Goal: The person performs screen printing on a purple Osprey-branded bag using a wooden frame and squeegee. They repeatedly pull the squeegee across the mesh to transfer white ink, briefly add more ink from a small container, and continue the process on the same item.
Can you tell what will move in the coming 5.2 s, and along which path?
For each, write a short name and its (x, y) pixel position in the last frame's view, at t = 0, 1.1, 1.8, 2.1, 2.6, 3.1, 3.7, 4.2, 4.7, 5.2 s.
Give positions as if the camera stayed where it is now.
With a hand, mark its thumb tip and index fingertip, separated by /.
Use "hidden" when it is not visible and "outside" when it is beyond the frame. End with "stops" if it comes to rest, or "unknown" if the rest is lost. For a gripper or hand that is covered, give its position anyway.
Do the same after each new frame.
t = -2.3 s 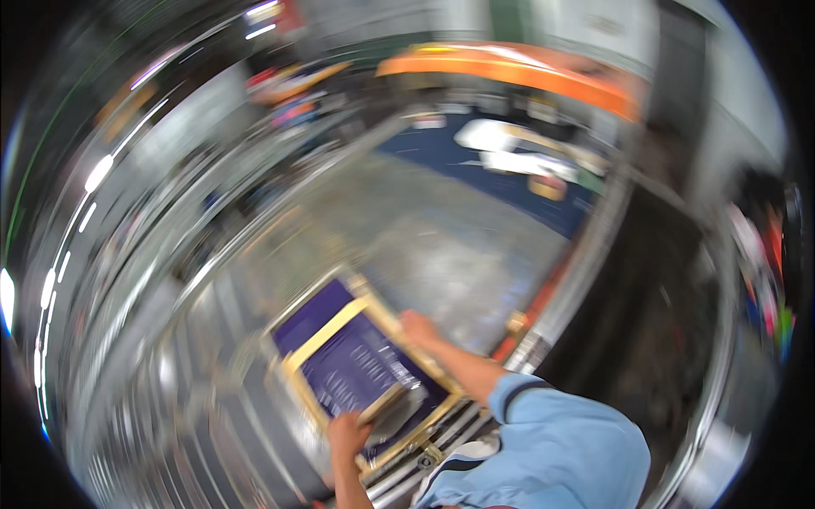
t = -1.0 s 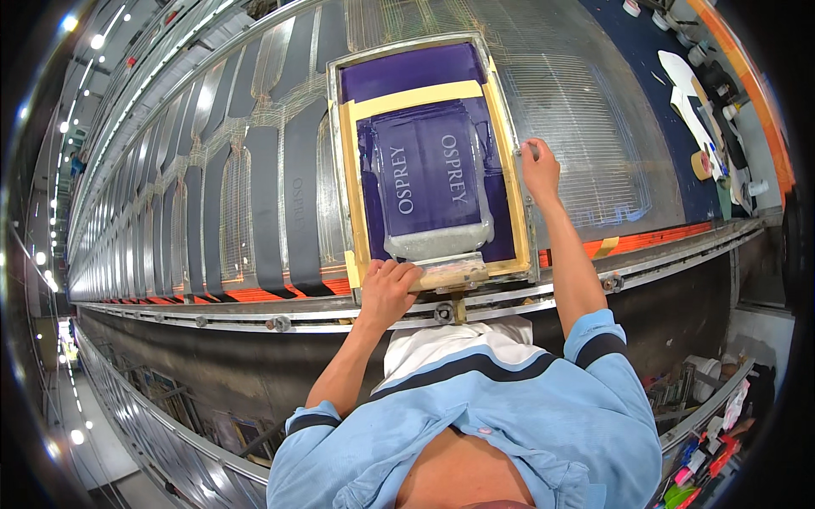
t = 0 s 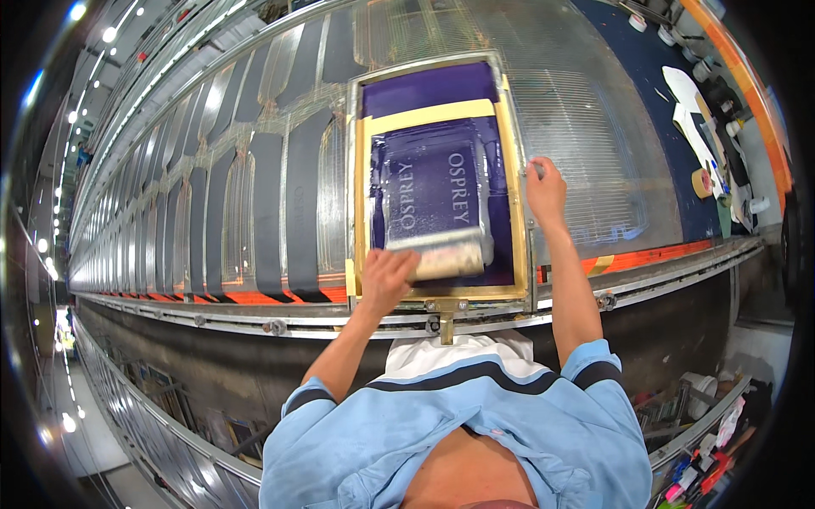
purple printing screen with yellow-taped frame: (436, 178) (437, 199) (450, 196) stops
wooden-handled squeegee: (436, 261) (454, 275) (435, 303) (440, 296) (437, 305) stops
small clear plastic ink cup: hidden hidden hidden (709, 445) (709, 445) (709, 445) (703, 439) (703, 444) (711, 451) (687, 479)
white ink spatula: hidden hidden hidden hidden hidden hidden hidden (700, 449) (718, 459) (698, 465)
left hand: (403, 270)/(416, 253) (423, 284)/(423, 269) (413, 326)/(424, 297) (413, 326)/(436, 285) (614, 387)/(634, 370) (693, 397)/(699, 392) (699, 424)/(706, 428) (695, 434)/(706, 438) (702, 449)/(708, 453) (687, 459)/(675, 484)
right hand: (530, 164)/(531, 162) (453, 338)/(451, 350) (477, 373)/(479, 371) (531, 405)/(532, 402) (604, 420)/(602, 417) (668, 463)/(667, 463) (699, 445)/(699, 450) (698, 448)/(693, 452) (717, 456)/(713, 460) (704, 479)/(702, 483)

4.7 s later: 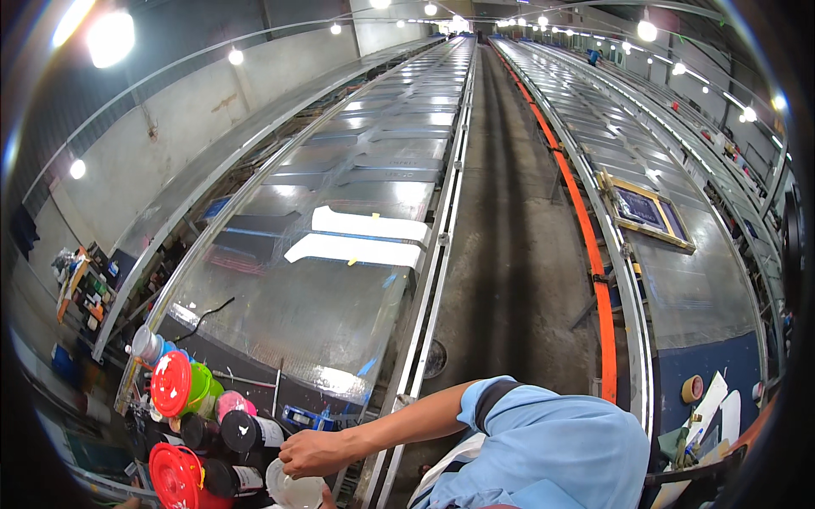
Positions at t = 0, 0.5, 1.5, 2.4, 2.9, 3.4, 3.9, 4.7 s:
small clear plastic ink cup: (294, 484) (447, 312) (577, 172) (632, 151) (642, 162) stops
white ink spatula: (285, 478) (435, 356) (582, 167) (645, 154) (652, 170) stops
left hand: (314, 472)/(277, 485) (468, 336)/(425, 315) (570, 204)/(568, 180) (621, 177)/(628, 156) (634, 182)/(645, 169) stops
right hand: (299, 477)/(299, 468) (475, 296)/(471, 289) (589, 169)/(590, 167) (648, 159)/(649, 156) (654, 173)/(657, 174) (657, 181)/(659, 183) stops

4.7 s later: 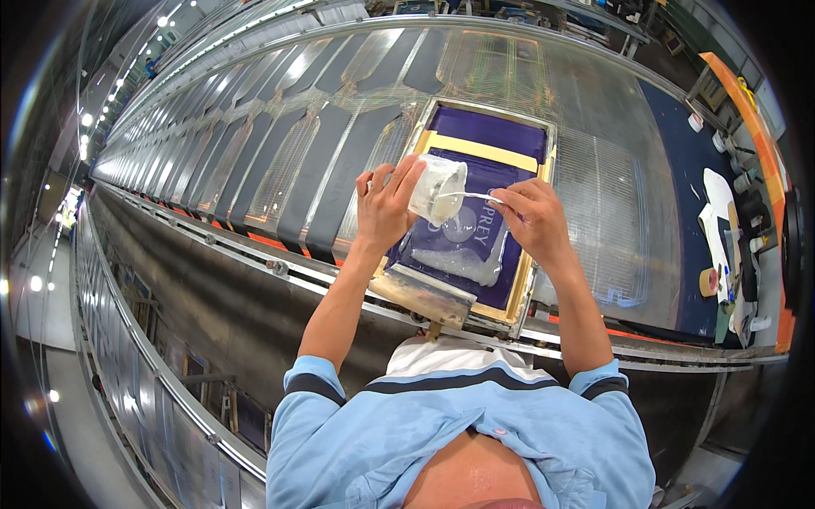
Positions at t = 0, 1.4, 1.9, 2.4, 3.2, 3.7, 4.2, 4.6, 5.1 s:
purple printing screen with yellow-taped frame: (471, 213) (471, 213) (471, 213) (471, 213) (471, 213) (471, 213) (471, 213) (471, 213) (415, 186)
wooden-handled squeegee: (425, 295) (425, 295) (425, 295) (425, 295) (425, 295) (425, 295) (425, 295) (427, 284) (396, 258)
small clear plastic ink cup: (436, 190) (442, 206) (376, 303) outside outside hidden hidden hidden hidden
white ink spatula: (471, 196) (458, 199) (401, 325) outside hidden hidden hidden hidden hidden
left hand: (420, 201)/(421, 164) (454, 232)/(418, 201) (415, 326)/(351, 317) outside outside (547, 491)/(546, 489) (407, 396)/(393, 385) (398, 285)/(405, 280) (367, 255)/(371, 252)
right hand: (494, 205)/(495, 195) (485, 197)/(482, 189) (529, 281)/(519, 273) (501, 461)/(492, 461) (521, 435)/(510, 429) (556, 354)/(545, 343) (537, 208)/(534, 207) (544, 205)/(540, 207) (519, 172)/(518, 174)

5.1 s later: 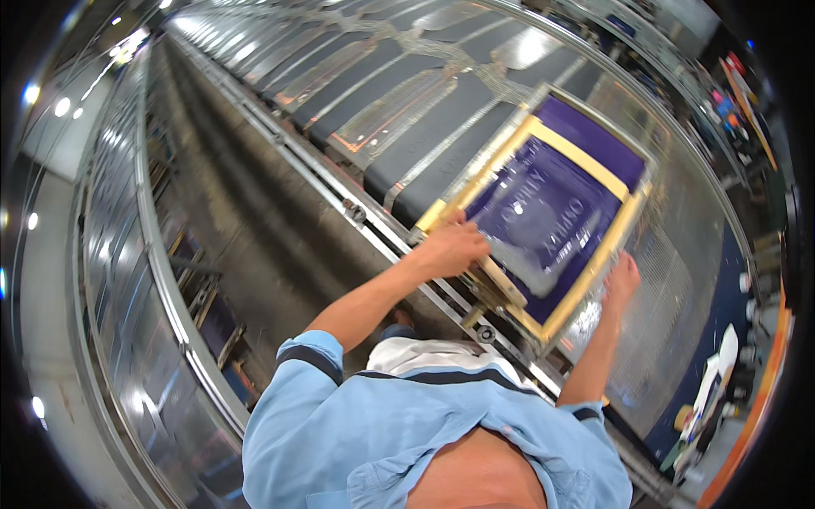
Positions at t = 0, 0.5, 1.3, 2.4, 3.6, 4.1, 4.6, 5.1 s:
purple printing screen with yellow-taped frame: (541, 214) (464, 149) stops
wooden-handled squeegee: (494, 274) (405, 205) (395, 140) (492, 118) (490, 118) (420, 192) (450, 162) (494, 119)
left hand: (468, 256)/(475, 257) (381, 190)/(398, 186) (385, 158)/(374, 156) (476, 116)/(477, 104) (470, 113)/(469, 102) (394, 180)/(408, 172) (425, 153)/(428, 144) (473, 115)/(474, 105)
right hand: (621, 253)/(618, 252) (545, 197)/(545, 200) (533, 196)/(533, 200) (502, 133)/(510, 129) (505, 135)/(511, 131) (439, 213)/(442, 198) (467, 184)/(472, 175) (506, 136)/(514, 136)

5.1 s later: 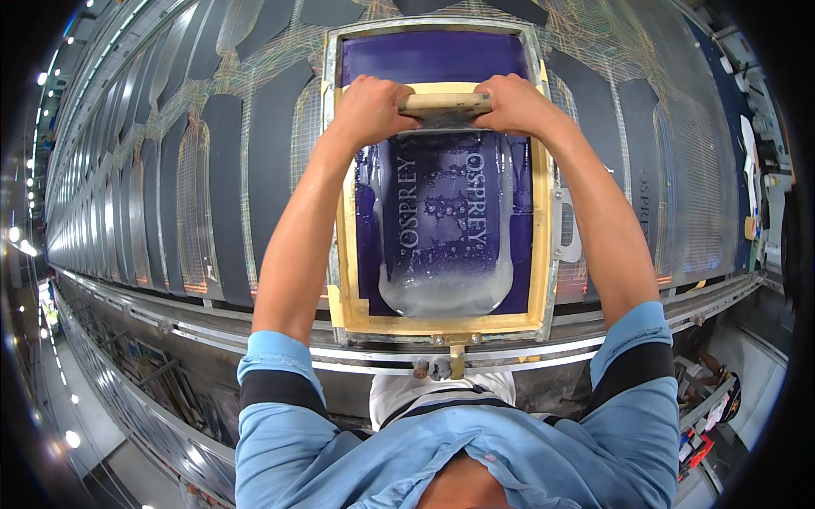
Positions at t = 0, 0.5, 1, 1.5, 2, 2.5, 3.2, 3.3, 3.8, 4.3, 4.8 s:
purple printing screen with yellow-taped frame: (441, 185) (441, 185) (450, 180) (281, 186) (271, 196) stops
wooden-handled squeegee: (442, 104) (451, 287) (463, 284) (266, 280) (270, 322) (256, 189) (252, 166) (257, 216) (253, 200) (255, 124) (264, 286)
left hand: (415, 125)/(401, 109) (415, 294)/(420, 282) (417, 289)/(419, 279) (250, 285)/(242, 276) (247, 322)/(248, 313) (231, 206)/(229, 193) (235, 180)/(231, 168) (239, 229)/(236, 217) (234, 214)/(229, 204) (238, 144)/(238, 127) (246, 294)/(243, 284)
right hand: (479, 121)/(484, 109) (485, 297)/(485, 273) (579, 167)/(576, 170) (374, 170)/(384, 166) (363, 173)/(378, 167) (337, 184)/(361, 170) (277, 174)/(278, 160) (282, 223)/(281, 210) (276, 208)/(274, 191) (278, 132)/(283, 114) (290, 294)/(283, 280)

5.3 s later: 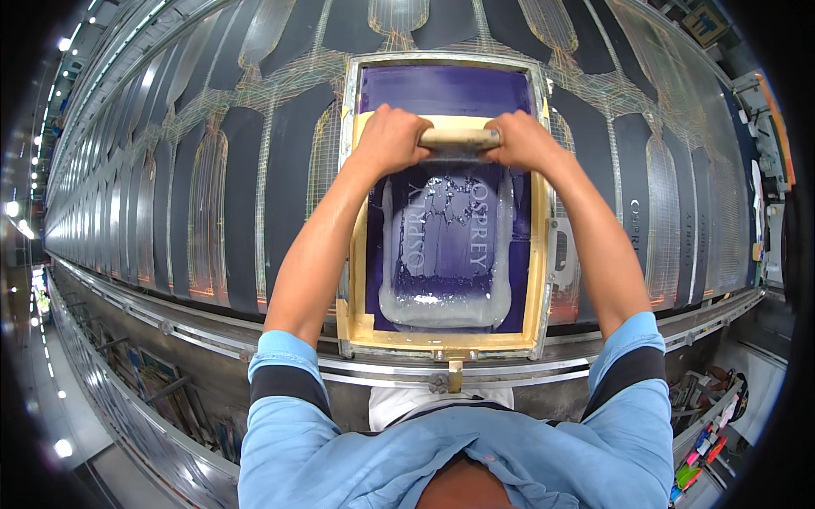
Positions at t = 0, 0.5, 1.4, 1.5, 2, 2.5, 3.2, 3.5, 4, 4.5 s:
purple printing screen with yellow-taped frame: (446, 207) (446, 207) (402, 202) (354, 206) (277, 214) (283, 210) stops
wooden-handled squeegee: (453, 139) (461, 209) (414, 307) (356, 300) (271, 334) (271, 206) (273, 171) (269, 293) (274, 137) (269, 226)
left hand: (424, 152)/(423, 135) (430, 221)/(428, 207) (373, 308)/(375, 302) (326, 304)/(325, 295) (250, 337)/(250, 325) (246, 217)/(249, 200) (255, 187)/(255, 174) (253, 297)/(252, 285) (257, 156)/(261, 134) (251, 237)/(250, 228)
right hand: (487, 157)/(487, 139) (489, 222)/(491, 208) (529, 189)/(533, 193) (473, 191)/(477, 193) (367, 193)/(380, 194) (338, 194)/(358, 188) (295, 184)/(298, 169) (293, 299)/(289, 285) (297, 150)/(305, 132) (294, 238)/(295, 223)

